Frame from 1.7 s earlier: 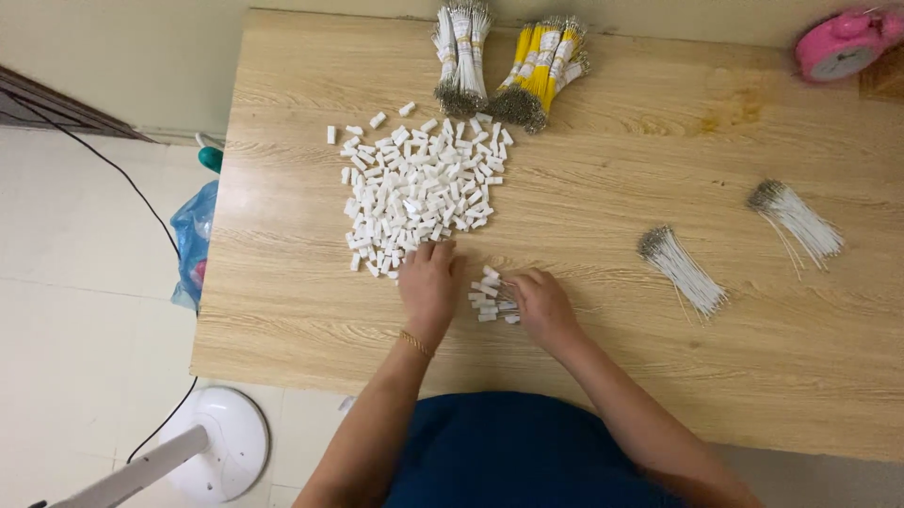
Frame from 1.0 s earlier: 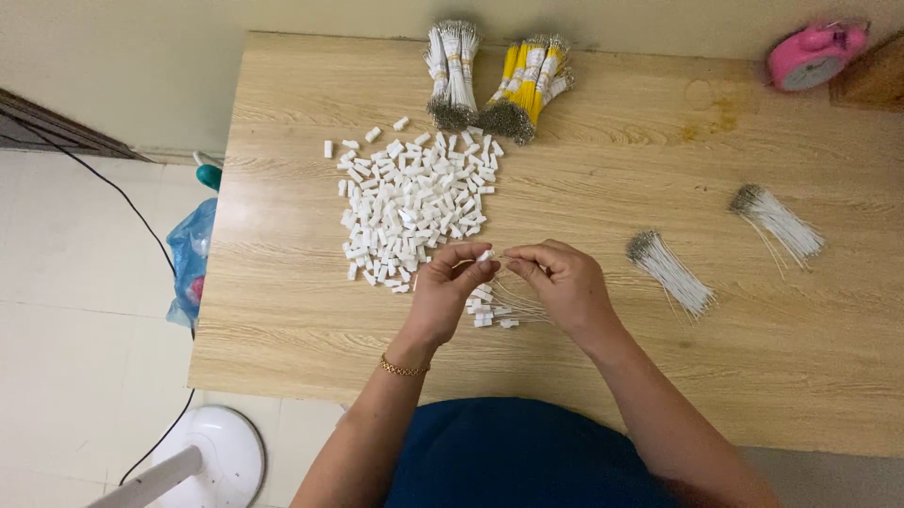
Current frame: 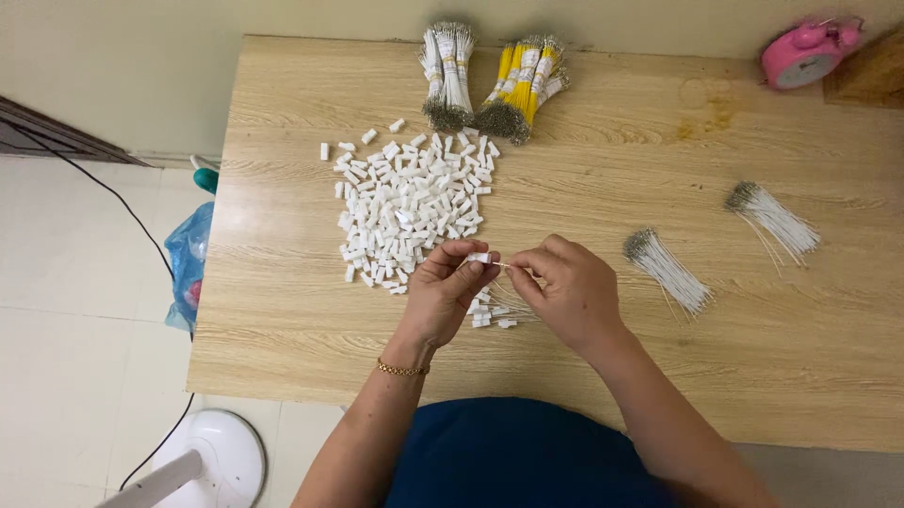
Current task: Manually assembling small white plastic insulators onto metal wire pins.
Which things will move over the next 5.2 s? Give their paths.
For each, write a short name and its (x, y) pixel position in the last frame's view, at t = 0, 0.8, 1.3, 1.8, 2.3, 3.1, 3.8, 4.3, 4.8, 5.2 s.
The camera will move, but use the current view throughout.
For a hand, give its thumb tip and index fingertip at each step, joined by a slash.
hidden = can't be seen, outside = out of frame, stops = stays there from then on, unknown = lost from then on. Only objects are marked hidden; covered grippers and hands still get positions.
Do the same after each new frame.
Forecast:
small bunch of white wires with metal pins: hidden hidden hidden hidden hidden hidden (674, 239) (696, 212) (541, 258) (534, 263)
white wire with metal pin: (506, 265) (508, 264) (514, 266) (506, 284) hidden hidden hidden hidden hidden hidden
white plastic insulator: (479, 258) (486, 262) (489, 266) (493, 283) (492, 288) hidden hidden hidden hidden hidden
left hand: (474, 262)/(473, 247) (488, 267)/(489, 253) (490, 273)/(489, 259) (492, 287)/(494, 279) (490, 292)/(493, 284) (424, 279)/(421, 264) (431, 263)/(428, 249) (443, 267)/(444, 256) (492, 257)/(494, 246) (501, 263)/(511, 261)
right hand: (513, 271)/(516, 264) (510, 269)/(513, 263) (509, 270)/(516, 264) (505, 284)/(509, 282) (504, 286)/(508, 284) (588, 259)/(590, 246) (673, 240)/(679, 239) (691, 216)/(694, 214) (525, 265)/(529, 263) (518, 272)/(518, 270)

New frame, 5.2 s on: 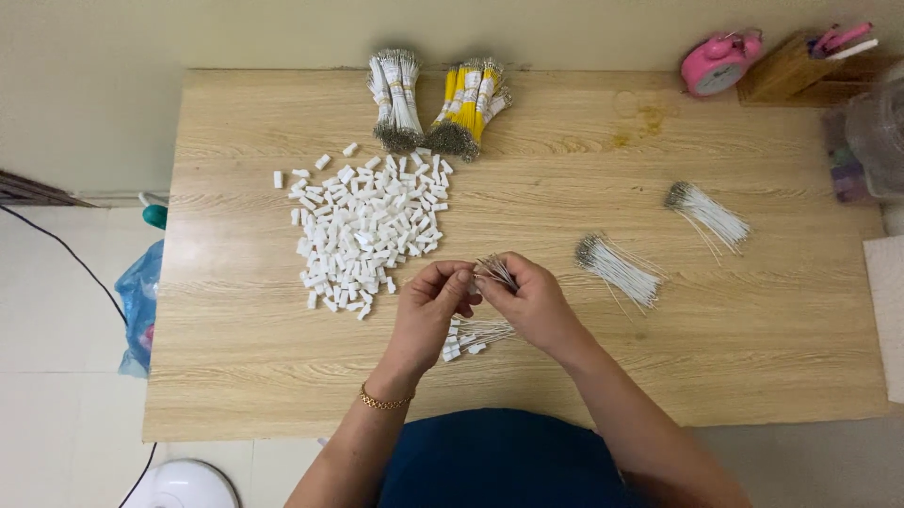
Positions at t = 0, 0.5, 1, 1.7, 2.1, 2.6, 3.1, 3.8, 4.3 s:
small bunch of white wires with metal pins: (496, 271) (506, 271) (499, 273) (482, 282) (517, 267) (504, 271) (499, 271) (496, 279) (489, 275)
white plastic insulator: (472, 284) (460, 266) (464, 272) (463, 280) (457, 281) (450, 283) hidden hidden hidden
left hand: (464, 274)/(474, 271) (445, 269)/(448, 259) (456, 278)/(456, 257) (449, 278)/(453, 272) (445, 305)/(445, 302) (409, 279)/(403, 271) (445, 282)/(451, 268) (444, 279)/(443, 264) (453, 278)/(457, 266)
right hand: (481, 281)/(481, 279) (488, 280)/(491, 274) (480, 280)/(492, 276) (472, 285)/(481, 279) (512, 271)/(505, 273) (487, 279)/(488, 278) (477, 278)/(483, 269) stops

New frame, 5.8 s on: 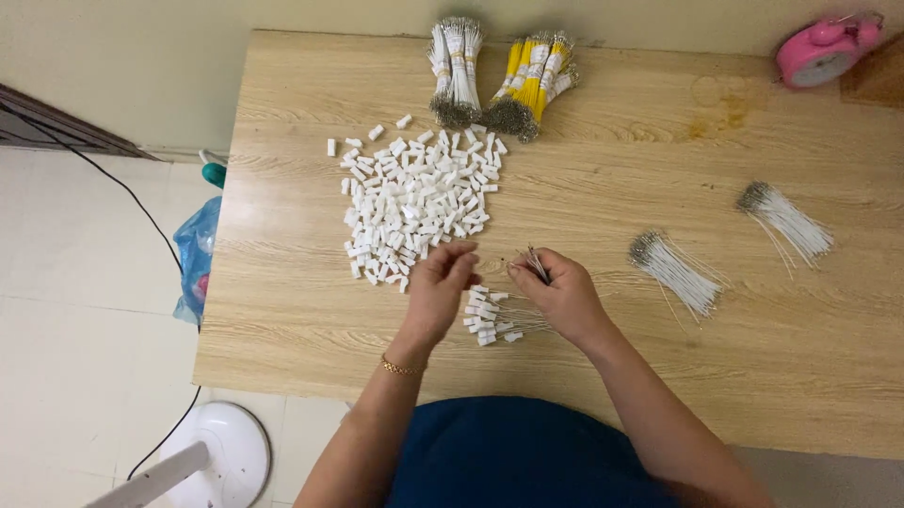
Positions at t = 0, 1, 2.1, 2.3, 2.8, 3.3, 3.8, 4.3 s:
small bunch of white wires with metal pins: (537, 265) (536, 262) (512, 278) (516, 275) (527, 265) (535, 265) (529, 260) (520, 266)
white plastic insulator: hidden (493, 255) (486, 280) (485, 287) hidden hidden hidden hidden
white plastic insulator: hidden hidden hidden hidden (468, 260) (494, 255) (499, 259) (501, 264)
left hand: (470, 258)/(474, 250) (477, 251)/(482, 240) (471, 274)/(469, 267) (417, 276)/(406, 265) (466, 269)/(467, 256) (478, 253)/(482, 246) (486, 255)/(487, 251) (489, 260)/(490, 258)

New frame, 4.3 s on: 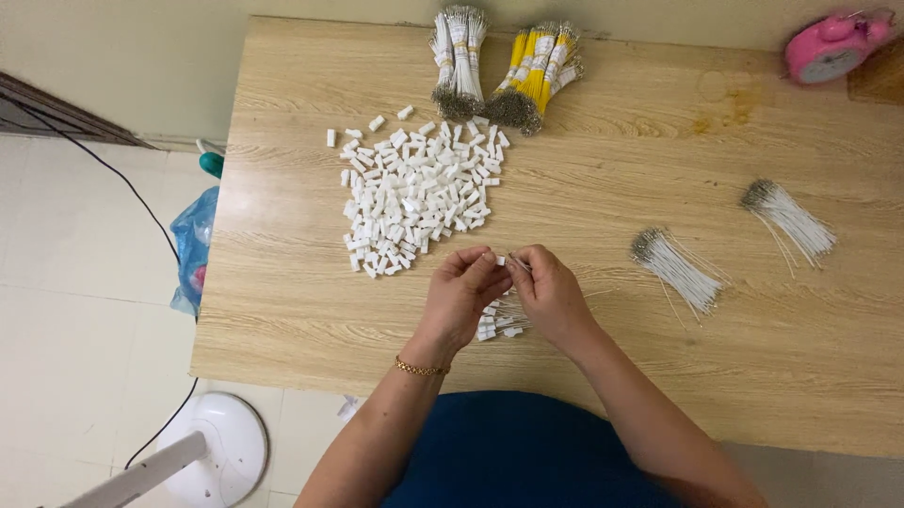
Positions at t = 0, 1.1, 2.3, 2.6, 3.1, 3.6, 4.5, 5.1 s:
small bunch of white wires with metal pins: (518, 262) (516, 266) (534, 265) (536, 263) (534, 268) (526, 264) (515, 281) (531, 261)
white plastic insulator: hidden hidden (489, 259) (489, 260) (484, 260) (496, 265) (494, 280) hidden
left hand: (487, 256)/(489, 254) (401, 272)/(395, 269) (479, 263)/(486, 251) (476, 263)/(486, 254) (471, 261)/(481, 251) (479, 265)/(487, 257) (427, 263)/(407, 254) (438, 260)/(438, 256)
right hand: (509, 264)/(516, 263) (516, 276)/(520, 273) (515, 266)/(520, 258) (517, 265)/(523, 260) (514, 272)/(524, 264) (513, 271)/(520, 266) (514, 287)/(514, 281) (518, 266)/(524, 266)

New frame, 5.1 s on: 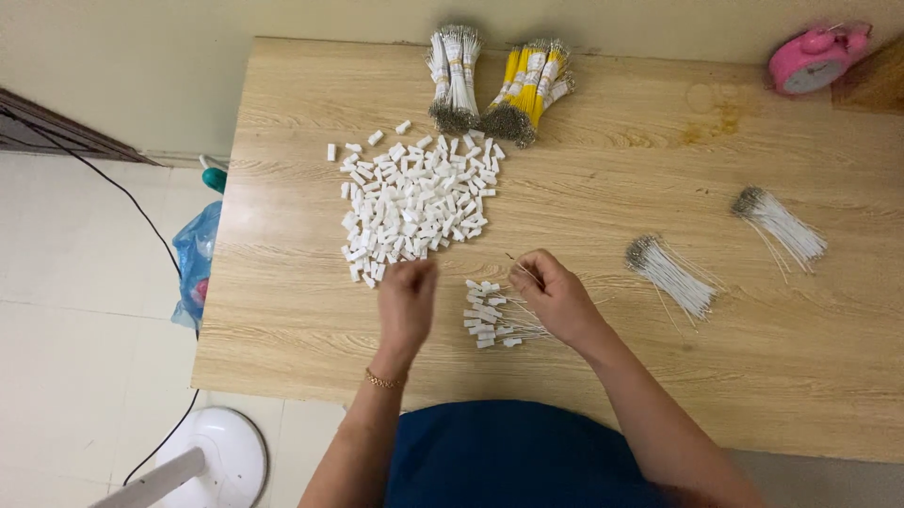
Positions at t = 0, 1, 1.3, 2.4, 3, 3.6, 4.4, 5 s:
small bunch of white wires with metal pins: (525, 271) (530, 274) (529, 261) (519, 273) (506, 291) (519, 272) stops
white plastic insulator: hidden (505, 269) (503, 269) (494, 271) (487, 290) hidden hidden hidden
left hand: (435, 272)/(434, 267) (495, 271)/(502, 268) (494, 269)/(501, 269) (476, 264)/(486, 265) (448, 271)/(437, 270) (412, 275)/(404, 263) (479, 275)/(481, 264) (492, 279)/(495, 265)
right hand: (514, 277)/(519, 277) (513, 279)/(514, 271) (517, 274)/(515, 266) (511, 277)/(516, 274) (505, 296)/(503, 294) (514, 280)/(513, 275) (510, 278)/(511, 270) (513, 280)/(519, 275)

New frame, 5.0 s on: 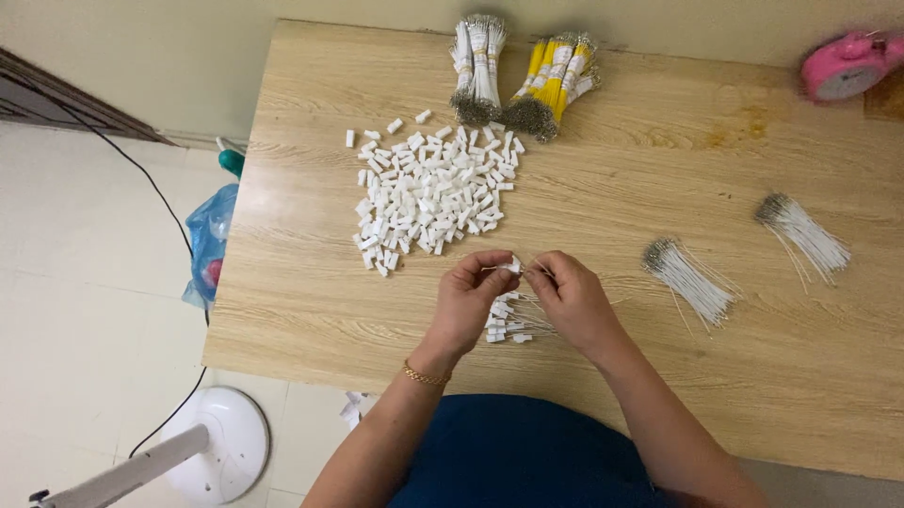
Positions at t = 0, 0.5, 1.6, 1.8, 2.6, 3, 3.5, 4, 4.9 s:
white plastic insulator: hidden hidden (485, 255) (503, 261) (502, 261) (503, 262) (505, 264) hidden hidden
left hand: (506, 272)/(509, 258) (498, 283)/(504, 276) (481, 261)/(484, 252) (488, 254)/(504, 255) (484, 248)/(505, 255) (484, 249)/(506, 255) (491, 251)/(508, 259) (454, 251)/(444, 246) (434, 259)/(429, 242)
right hand: (527, 273)/(534, 269) (514, 283)/(520, 281) (525, 268)/(522, 259) (533, 262)/(535, 257) (530, 267)/(530, 263) (528, 267)/(531, 265) (523, 270)/(528, 268) (513, 286)/(514, 277) (653, 267)/(660, 257)

